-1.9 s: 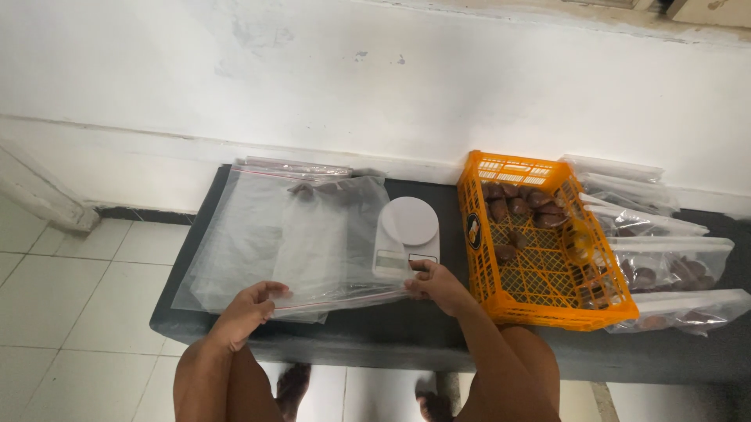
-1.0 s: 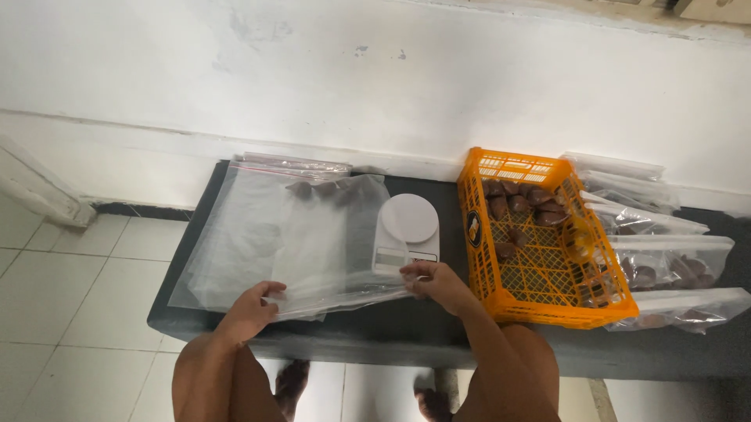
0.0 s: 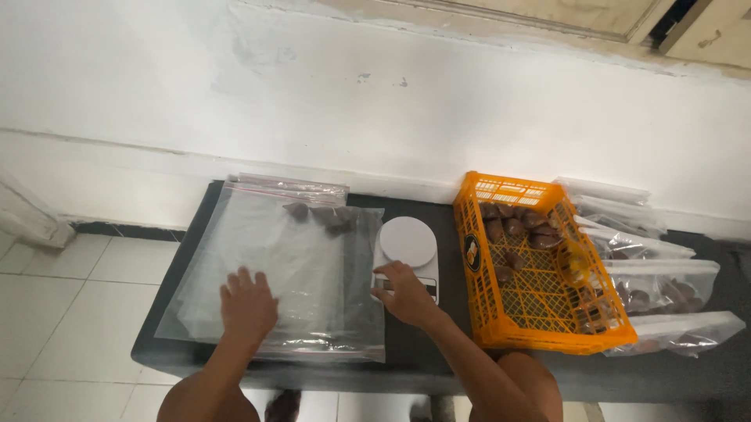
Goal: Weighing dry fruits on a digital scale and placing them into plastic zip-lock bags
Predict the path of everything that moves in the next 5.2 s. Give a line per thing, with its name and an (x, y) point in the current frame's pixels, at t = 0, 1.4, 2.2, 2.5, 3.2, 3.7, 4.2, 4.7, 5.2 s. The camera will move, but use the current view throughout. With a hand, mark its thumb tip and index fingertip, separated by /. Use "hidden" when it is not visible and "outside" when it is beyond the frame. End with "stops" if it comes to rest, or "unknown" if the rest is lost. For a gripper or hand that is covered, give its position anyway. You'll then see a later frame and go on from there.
left hand: (277, 300)/(256, 276) (324, 262)/(323, 240) (301, 309)/(289, 278) (282, 328)/(267, 295) (247, 364)/(255, 352) (230, 346)/(235, 348) (245, 344)/(249, 334) (261, 359)/(271, 344) (246, 334)/(251, 322)
right hand: (373, 290)/(373, 271) (325, 264)/(326, 238) (306, 349)/(311, 309) (307, 382)/(310, 334) (374, 352)/(368, 350) (368, 353)/(369, 360) (367, 351)/(369, 358) (366, 357)/(363, 352) (372, 338)/(373, 337)

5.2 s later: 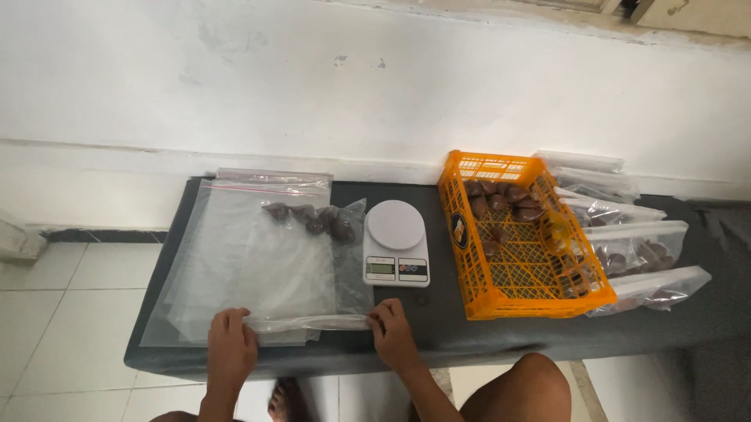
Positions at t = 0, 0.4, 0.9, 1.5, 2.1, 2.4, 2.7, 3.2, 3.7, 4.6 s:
clear zip-lock bag with brown fruits: (307, 264) (307, 262) (308, 256) (307, 253) (308, 253) (307, 251) (305, 250) (306, 247) stops
left hand: (244, 326)/(248, 313) (244, 338)/(254, 320) (254, 316)/(254, 303) (260, 298)/(266, 299) (287, 293)/(291, 286) (293, 305)/(293, 292) (294, 284)/(292, 286) (287, 293)/(293, 280) (290, 272)/(288, 264) (289, 270)/(289, 257)
right hand: (370, 318)/(370, 317) (363, 327)/(363, 317) (363, 308)/(367, 307) (368, 292)/(366, 292) (347, 296)/(336, 289) (339, 303)/(336, 291) (350, 292)/(340, 284) (348, 291)/(339, 281) (339, 275)/(340, 270) (338, 271)/(339, 264)

